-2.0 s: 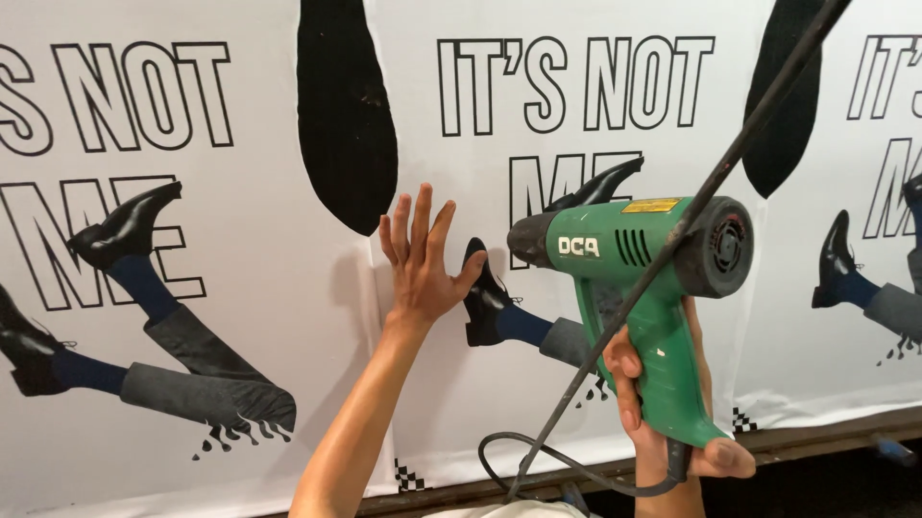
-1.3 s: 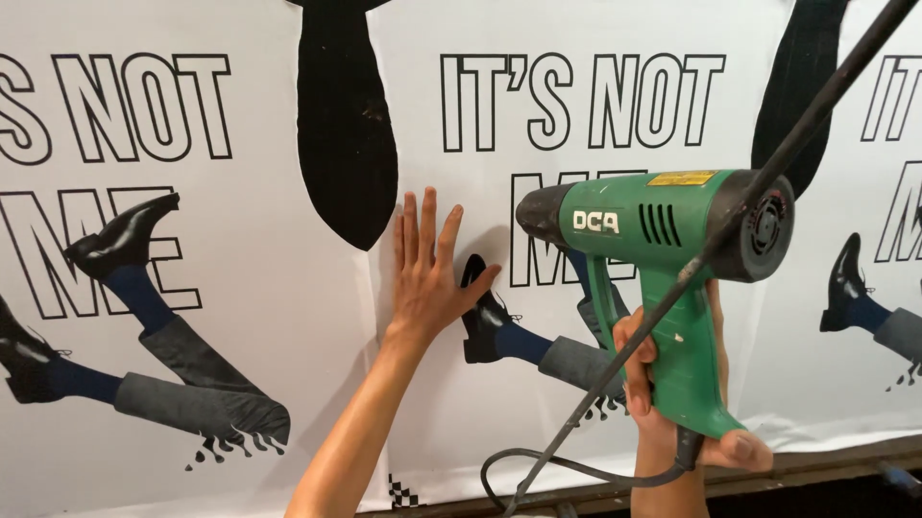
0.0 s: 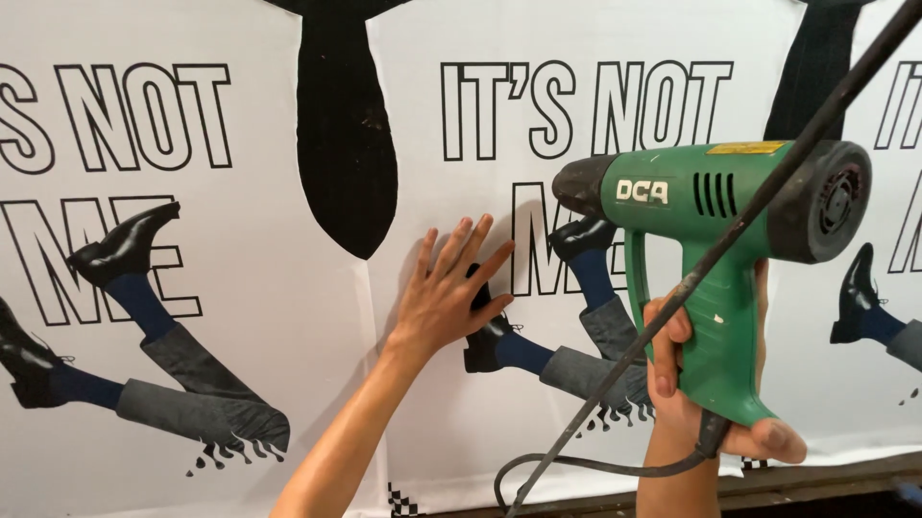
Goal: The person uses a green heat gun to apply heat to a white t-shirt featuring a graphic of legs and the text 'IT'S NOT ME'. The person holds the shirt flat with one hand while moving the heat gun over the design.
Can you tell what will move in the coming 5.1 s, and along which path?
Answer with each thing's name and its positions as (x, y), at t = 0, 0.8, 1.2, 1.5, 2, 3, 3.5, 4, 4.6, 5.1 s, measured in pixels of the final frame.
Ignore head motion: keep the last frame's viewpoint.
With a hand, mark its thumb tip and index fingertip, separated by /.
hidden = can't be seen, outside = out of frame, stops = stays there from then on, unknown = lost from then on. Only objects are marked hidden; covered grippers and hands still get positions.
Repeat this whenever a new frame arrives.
green heat gun: (716, 235) (709, 303) (741, 253) (762, 229) (776, 253) (771, 234) (833, 302) (906, 462) outside outside
left hand: (512, 292)/(512, 241) (503, 287)/(491, 241) (507, 292)/(515, 253) (508, 295)/(516, 253) (509, 293)/(516, 250) (512, 297)/(515, 247) (514, 293)/(506, 234) (517, 301)/(516, 245) (460, 283)/(440, 236) (283, 423)/(263, 402)
right hand: (778, 420)/(749, 250) (750, 356)/(739, 302) (781, 337)/(777, 272) (817, 418)/(797, 243) (823, 435)/(808, 267) (834, 417)/(802, 255) (912, 505)/(866, 324) outside outside outside

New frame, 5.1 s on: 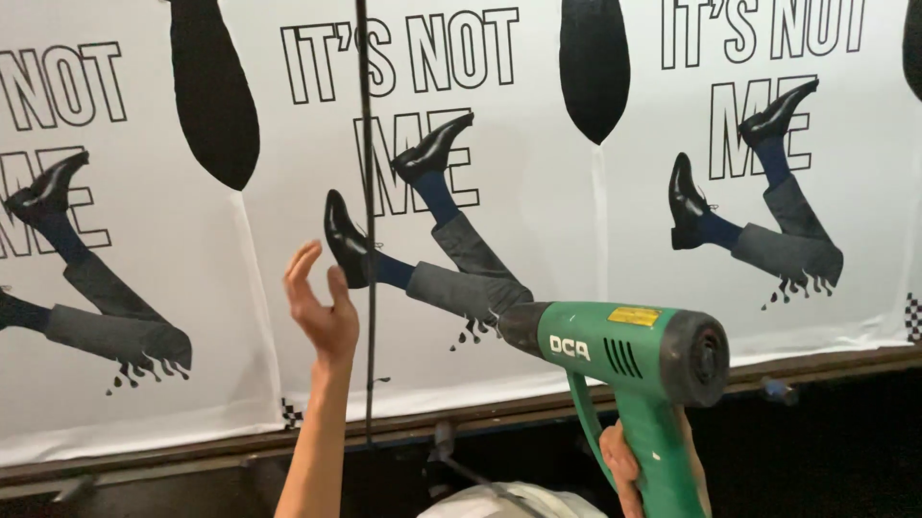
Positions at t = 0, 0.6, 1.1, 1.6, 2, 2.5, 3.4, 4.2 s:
green heat gun: (634, 383) (640, 349) (671, 174) (655, 103) (654, 99) (641, 98) (632, 143) (630, 192)
left hand: (330, 266)/(317, 250) (460, 406)/(459, 377) (483, 231)/(468, 188) (496, 195)/(478, 151) (498, 194)/(478, 151) (498, 194)/(477, 152) (503, 203)/(483, 156) (499, 205)/(485, 162)
right hand: (671, 397)/(631, 471) (680, 371)/(625, 413) (724, 313)/(709, 185) (693, 207)/(681, 109) (696, 199)/(679, 105) (680, 204)/(670, 106) (674, 238)/(658, 147) (679, 279)/(653, 197)

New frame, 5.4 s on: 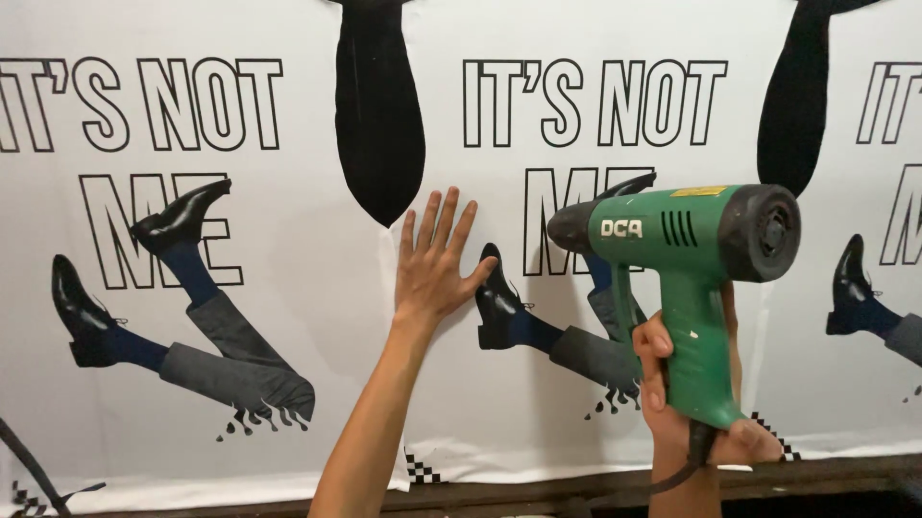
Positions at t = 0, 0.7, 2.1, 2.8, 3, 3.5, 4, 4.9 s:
green heat gun: (686, 263) (692, 268) (718, 292) (727, 327) (717, 322) (715, 302) (694, 329) (689, 257)
right hand: (723, 330)/(720, 276) (739, 373)/(722, 281) (752, 352)/(752, 301) (762, 378)/(760, 329) (750, 381)/(752, 334) (749, 461)/(742, 308) (736, 356)/(683, 399) (745, 429)/(720, 275)

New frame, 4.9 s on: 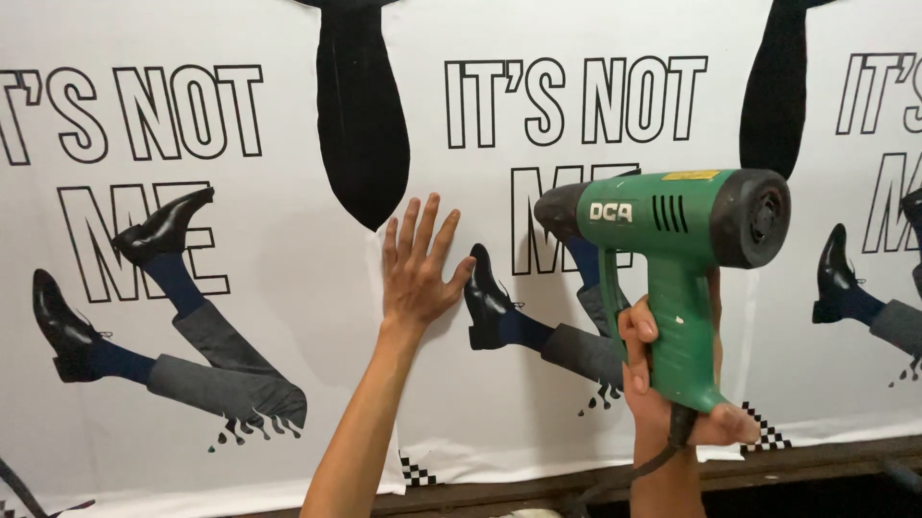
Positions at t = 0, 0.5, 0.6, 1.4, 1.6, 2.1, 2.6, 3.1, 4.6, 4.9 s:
green heat gun: (674, 250) (670, 295) (670, 308) (638, 284) (641, 262) (658, 192) (693, 192) (696, 272) (736, 202) (724, 229)
left hand: (473, 253)/(457, 211) (470, 253)/(457, 215) (471, 255)/(456, 216) (480, 267)/(449, 224) (490, 272)/(449, 217) (488, 270)/(451, 209) (484, 263)/(455, 210) (472, 254)/(449, 211) (487, 221)/(468, 187) (489, 221)/(473, 190)
right hand: (733, 419)/(705, 268) (705, 346)/(704, 300) (711, 330)/(658, 343) (682, 341)/(674, 283) (690, 295)/(655, 275) (702, 353)/(695, 204) (749, 350)/(729, 207) (739, 290)/(690, 369) (770, 283)/(776, 219) (743, 285)/(732, 249)

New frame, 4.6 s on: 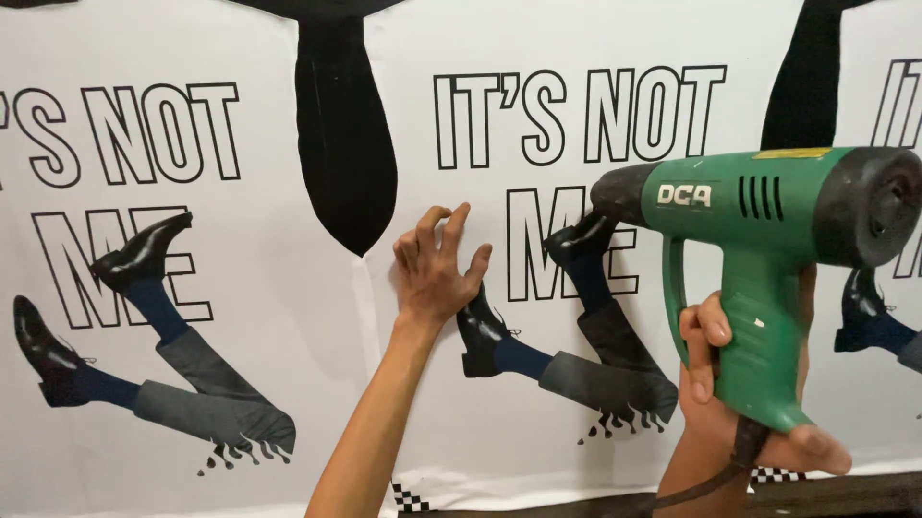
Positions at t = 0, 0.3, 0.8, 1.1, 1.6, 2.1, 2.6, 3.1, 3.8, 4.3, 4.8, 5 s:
green heat gun: (761, 242) (746, 274) (771, 263) (789, 247) (836, 233) (814, 237) (776, 265) (808, 288) (789, 308) (805, 300) (779, 332) (781, 340)
left hand: (485, 245)/(464, 210) (487, 246)/(468, 214) (501, 248)/(477, 198) (504, 249)/(477, 195) (506, 247)/(477, 189) (505, 249)/(475, 193) (506, 252)/(475, 195) (512, 255)/(474, 193) (506, 251)/(473, 193) (514, 252)/(476, 192) (503, 248)/(476, 195) (516, 255)/(477, 193)
right hand: (797, 340)/(807, 264) (765, 337)/(754, 298) (804, 349)/(812, 288) (814, 334)/(778, 307) (859, 347)/(815, 302) (870, 427)/(806, 307) (790, 330)/(766, 344) (836, 337)/(798, 349) (823, 386)/(834, 325) (865, 488)/(846, 319) (802, 401)/(817, 345) (825, 433)/(820, 360)

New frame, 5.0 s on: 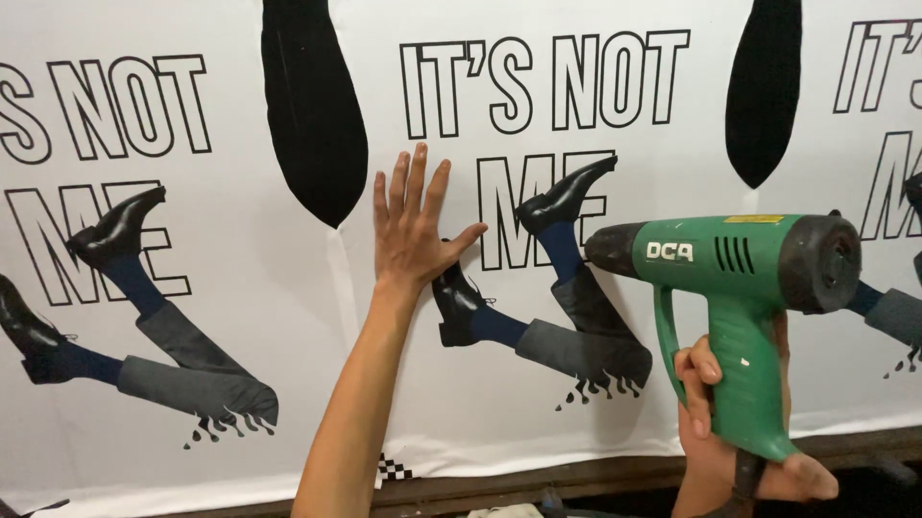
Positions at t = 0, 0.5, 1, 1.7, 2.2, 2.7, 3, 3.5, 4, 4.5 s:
green heat gun: (738, 291) (765, 297) (755, 319) (763, 307) (810, 234) outside outside (869, 26) (850, 57) (861, 17)
left hand: (489, 223)/(447, 160) (490, 227)/(446, 162) (487, 226)/(449, 161) (481, 218)/(448, 158) (480, 216)/(445, 158) (478, 214)/(441, 157) (474, 213)/(435, 158) (469, 218)/(430, 162) (467, 216)/(427, 163) (432, 187)/(389, 136)
right hand: (776, 375)/(774, 308) (799, 330)/(741, 385) (848, 517)/(790, 325) (827, 488)/(801, 315) (831, 319)/(782, 305) outside outside (885, 129)/(868, 133) (864, 145)/(849, 171) (886, 176)/(881, 139)

